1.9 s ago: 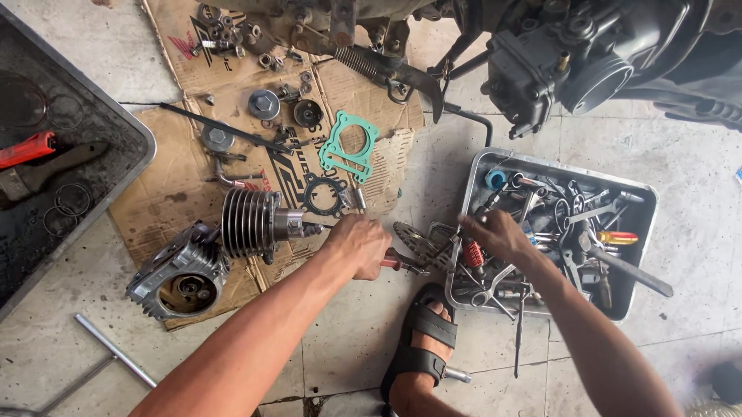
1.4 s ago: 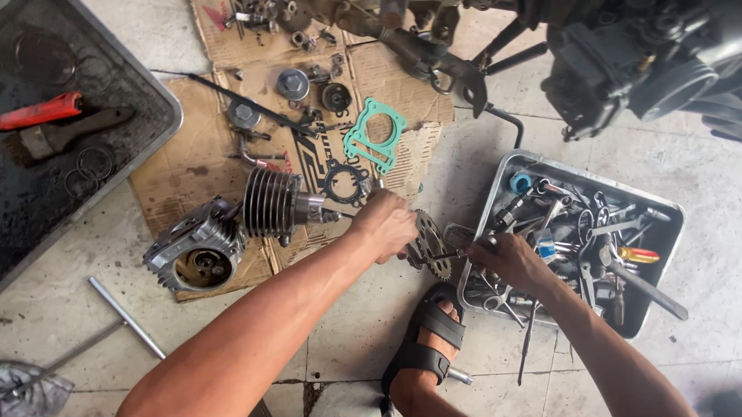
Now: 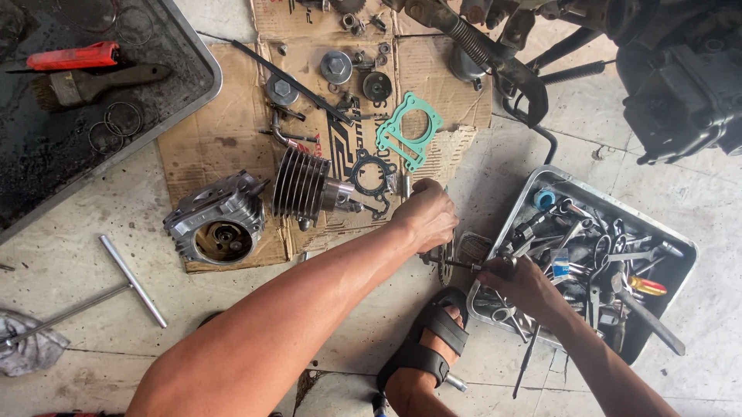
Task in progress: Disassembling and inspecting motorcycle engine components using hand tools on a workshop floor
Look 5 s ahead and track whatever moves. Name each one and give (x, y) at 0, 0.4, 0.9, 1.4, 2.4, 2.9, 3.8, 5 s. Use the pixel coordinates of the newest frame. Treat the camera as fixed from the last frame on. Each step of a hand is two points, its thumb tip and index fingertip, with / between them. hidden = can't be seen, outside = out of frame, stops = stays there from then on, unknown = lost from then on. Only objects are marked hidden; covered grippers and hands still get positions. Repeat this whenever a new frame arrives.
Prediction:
red-handled pliers: (424, 255) (428, 255) hidden hidden (478, 276) outside (293, 329) (290, 309)
short steel shaft: (460, 265) (460, 266) (509, 251) hidden hidden hidden (325, 350) (329, 286)
large chain sprocket: (445, 261) (446, 263) (468, 266) (491, 270) (526, 263) stops
left hand: (434, 224)/(414, 218) (434, 224)/(416, 216) (459, 221)/(465, 218) (495, 224)/(484, 218) (486, 270)/(481, 229) outside (265, 356)/(268, 327) (288, 329)/(285, 313)
right hand: (481, 277)/(482, 281) (486, 273)/(483, 273) (523, 256)/(525, 257) (527, 266)/(526, 267) (546, 274)/(556, 260) outside/(548, 398) (322, 366)/(316, 340) (322, 293)/(336, 277)

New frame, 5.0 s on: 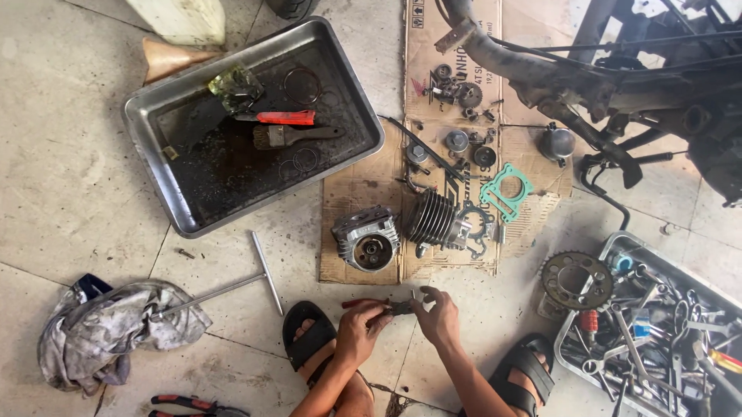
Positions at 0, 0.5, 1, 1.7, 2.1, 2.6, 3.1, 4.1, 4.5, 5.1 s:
red-handled pliers: (388, 307) (389, 313) (383, 321) stops
short steel shaft: (414, 299) (397, 292) (397, 286) (394, 288) (397, 290) (397, 294) (398, 291) (404, 272) (392, 268) hidden
left hand: (392, 318)/(388, 307) (390, 310)/(388, 298) (387, 301)/(384, 287) (382, 294)/(381, 284) (385, 297)/(383, 286) (383, 300)/(386, 287) (383, 295)/(386, 284) (361, 278)/(373, 219) (371, 277)/(382, 227) (369, 276)/(382, 227)
right hand: (409, 302)/(419, 293) (414, 306)/(409, 291) (411, 292)/(411, 276) (416, 300)/(410, 282) (413, 291)/(417, 296) (414, 301)/(405, 276) (412, 305)/(408, 279) (416, 283)/(416, 272) (393, 277)/(395, 270) (386, 279)/(390, 271)

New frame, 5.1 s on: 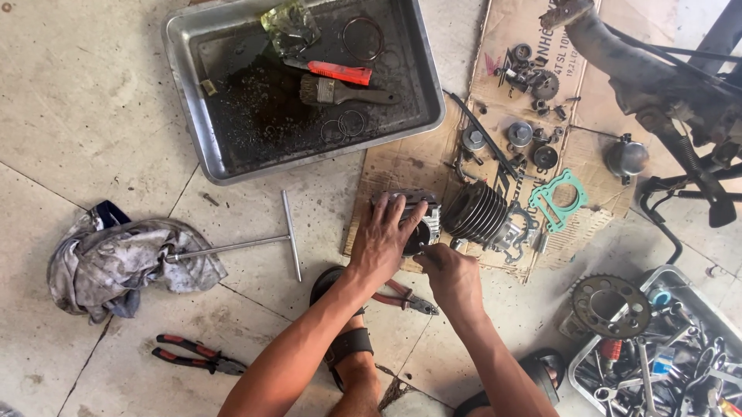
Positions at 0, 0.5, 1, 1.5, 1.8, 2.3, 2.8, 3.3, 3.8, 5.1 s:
red-handled pliers: (405, 299) (393, 298) (479, 312) (480, 245) (463, 252) (451, 296) (444, 321) stops
cylinder head: (412, 225) (408, 219) (414, 216) (415, 217) (413, 215) (413, 219) (408, 204) (401, 218) (424, 208) (440, 218)
finned cylinder block: (480, 215) (480, 215) (480, 215) (480, 215) (480, 215) (480, 215) (505, 231) (538, 229) (592, 234) (601, 227)
left hand: (394, 254)/(420, 206) (400, 258)/(415, 185) (403, 252)/(422, 182) (400, 250)/(425, 183) (398, 248)/(424, 183) (386, 240)/(425, 191) (389, 251)/(412, 187) (386, 246)/(406, 201) (400, 210)/(444, 202) (430, 247)/(410, 187)
right hand: (417, 260)/(422, 252) (392, 318)/(404, 290) (458, 323)/(464, 304) (451, 231)/(470, 241) (443, 250)/(450, 247) (420, 308)/(432, 297) (464, 260)/(487, 208) (503, 249)/(549, 206) (573, 231)/(629, 223) (477, 207)/(476, 198)

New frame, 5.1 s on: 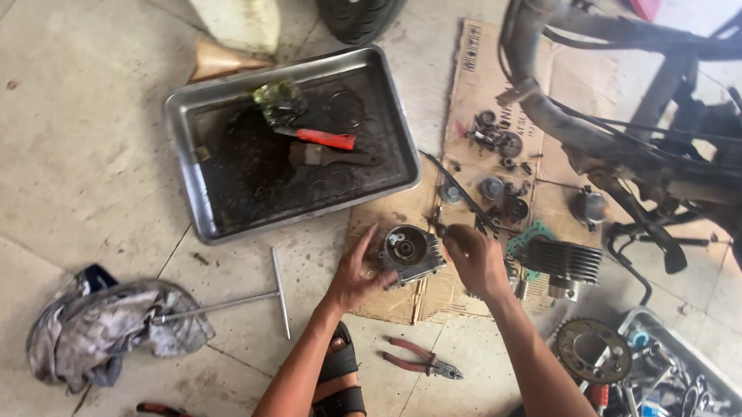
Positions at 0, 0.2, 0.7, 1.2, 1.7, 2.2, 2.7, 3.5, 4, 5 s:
red-handled pliers: (422, 361) (422, 361) (422, 361) (422, 361) (422, 361) (422, 361) (422, 361) (422, 361) (422, 361) (446, 334)
short steel shaft: hidden hidden hidden (442, 288) (436, 289) (434, 287) (428, 275) (420, 266) (410, 251) (422, 256)
cylinder head: (409, 253) (411, 250) (414, 259) (421, 275) (421, 278) (420, 277) (416, 271) (411, 268) (405, 261) (421, 260)
small dark rocker arm: (442, 231) (385, 273) (364, 265) (382, 276) (388, 272) (389, 265) hidden hidden hidden hidden
left hand: (400, 281)/(380, 223) (388, 281)/(389, 250) (363, 273)/(358, 264) (382, 278)/(382, 268) (397, 278)/(397, 265) (403, 270)/(397, 259) (399, 262)/(385, 255) (393, 260)/(385, 253) (388, 258)/(387, 250) (393, 265)/(392, 258)
right hand: (444, 242)/(442, 234) (415, 279)/(406, 264) (437, 289)/(416, 224) (447, 305)/(437, 249) (440, 306)/(433, 253) (440, 306)/(432, 250) (443, 298)/(427, 241) (439, 293)/(419, 233) (438, 281)/(413, 223) (429, 359)/(441, 340)

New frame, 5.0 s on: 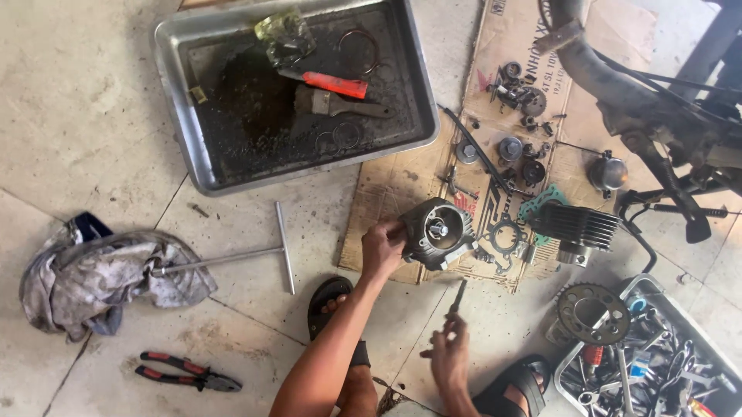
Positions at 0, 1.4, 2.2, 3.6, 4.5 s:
red-handled pliers: (453, 310) (473, 185) (478, 174) (423, 212) (488, 225)
short steel shaft: (438, 231) (446, 224) (441, 206) hidden hidden
cylinder head: (437, 234) (400, 223) (403, 221) (411, 218) (432, 237)
left hand: (407, 237)/(406, 230) (402, 220)/(408, 216) (400, 216)/(405, 208) (428, 247)/(409, 212) (434, 263)/(419, 218)
right hand: (434, 333)/(446, 316) (461, 217)/(471, 199) (464, 209)/(477, 191) (440, 238)/(441, 207) (475, 251)/(487, 220)

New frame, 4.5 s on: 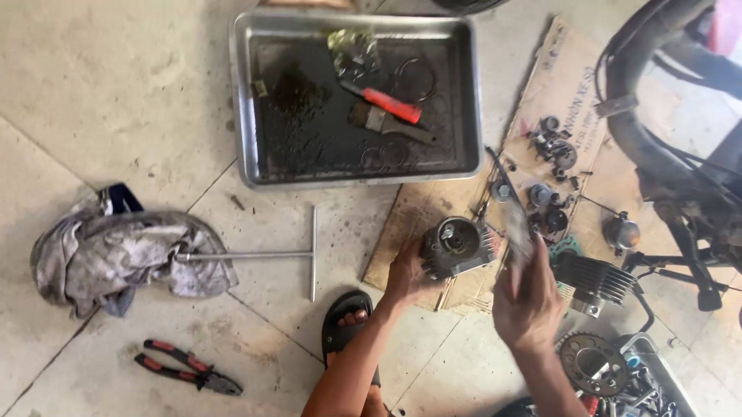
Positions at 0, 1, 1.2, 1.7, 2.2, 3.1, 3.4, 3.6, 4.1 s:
red-handled pliers: (518, 237) (500, 272) (493, 274) (521, 262) (482, 266) (523, 279) (529, 270) (534, 256) (541, 220)
cylinder head: (456, 247) (468, 263) (466, 264) (475, 271) (462, 250) stops
T-handle socket wrench: (248, 255) (248, 255) (248, 255) (248, 255) (247, 253) (409, 210) (374, 234) stops
left hand: (446, 274)/(432, 231) (454, 300)/(442, 248) (453, 298)/(440, 253) (452, 298)/(441, 254) (282, 259)/(283, 234) (415, 218)/(425, 213) (455, 222)/(445, 210) (451, 223)/(439, 215) (449, 229)/(442, 222)
right hand: (501, 262)/(517, 234) (517, 309)/(525, 296) (518, 310)/(522, 296) (519, 287)/(536, 302) (503, 280)/(513, 280) (531, 324)/(541, 287) (535, 315)/(533, 266) (541, 300)/(546, 256) (557, 256)/(564, 228)

